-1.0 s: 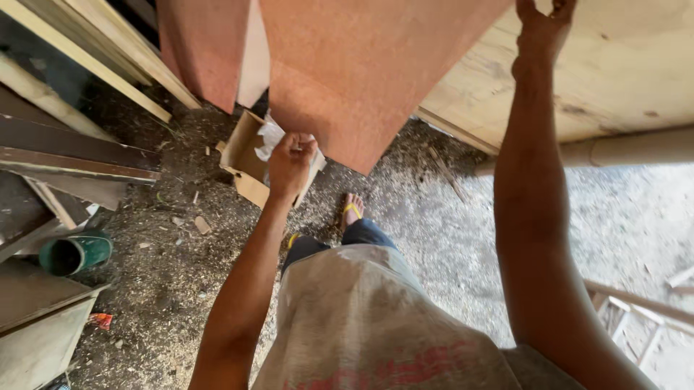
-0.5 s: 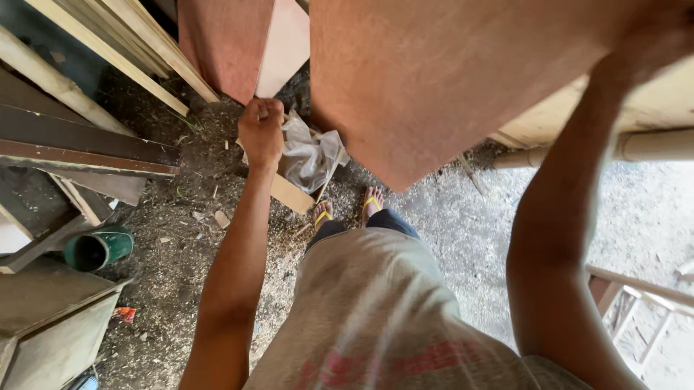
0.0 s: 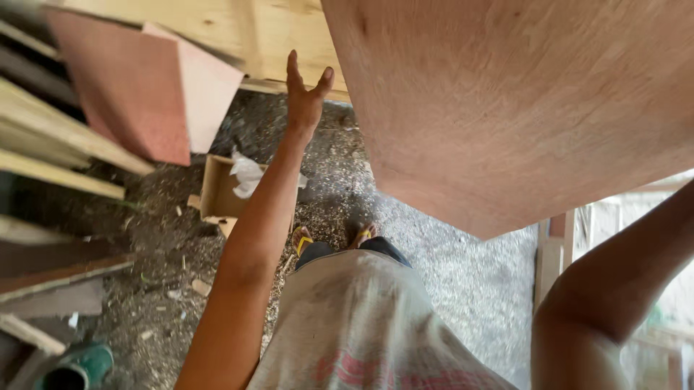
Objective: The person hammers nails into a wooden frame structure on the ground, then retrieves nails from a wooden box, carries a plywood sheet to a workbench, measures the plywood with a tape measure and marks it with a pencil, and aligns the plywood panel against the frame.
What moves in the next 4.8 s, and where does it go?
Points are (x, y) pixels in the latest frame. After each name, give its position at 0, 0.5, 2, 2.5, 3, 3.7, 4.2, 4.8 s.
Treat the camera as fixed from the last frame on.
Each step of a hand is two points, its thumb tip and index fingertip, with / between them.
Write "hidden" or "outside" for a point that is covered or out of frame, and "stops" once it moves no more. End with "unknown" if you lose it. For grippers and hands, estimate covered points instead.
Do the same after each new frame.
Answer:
large plywood sheet with pale knotty face and reddish back: (499, 97) (643, 256) outside outside outside outside outside outside
left hand: (331, 68)/(293, 47) (529, 141)/(518, 144) outside outside outside outside outside outside
right hand: (641, 106)/(658, 98) outside outside outside outside outside outside outside

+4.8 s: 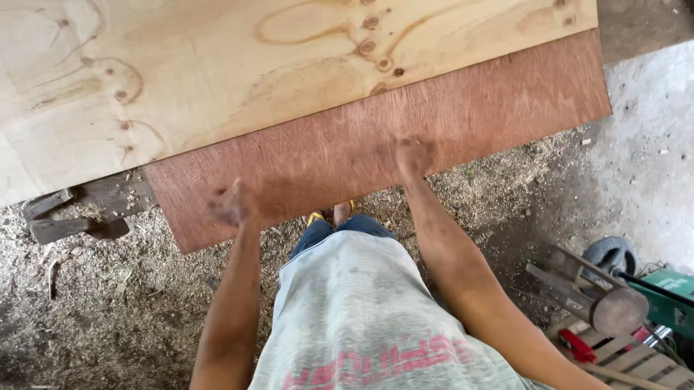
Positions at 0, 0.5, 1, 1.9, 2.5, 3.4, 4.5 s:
large plywood sheet with pale knotty face and reddish back: (260, 63) (260, 63) (260, 63) (260, 63) (311, 91) (311, 71) (315, 75)
reddish-brown plywood panel: (380, 141) (377, 131) (365, 145) (354, 182) stops
left hand: (247, 184)/(228, 197) (233, 200)/(193, 227) (233, 224)/(195, 245) (228, 181)/(207, 190) (251, 133)/(256, 138) (283, 118)/(285, 125) (286, 114)/(288, 121)
right hand: (399, 142)/(415, 138) (417, 142)/(441, 153) (410, 173)/(433, 177) (422, 176)/(427, 188) (434, 102)/(435, 106) (432, 81)/(432, 84) (435, 77)/(434, 85)

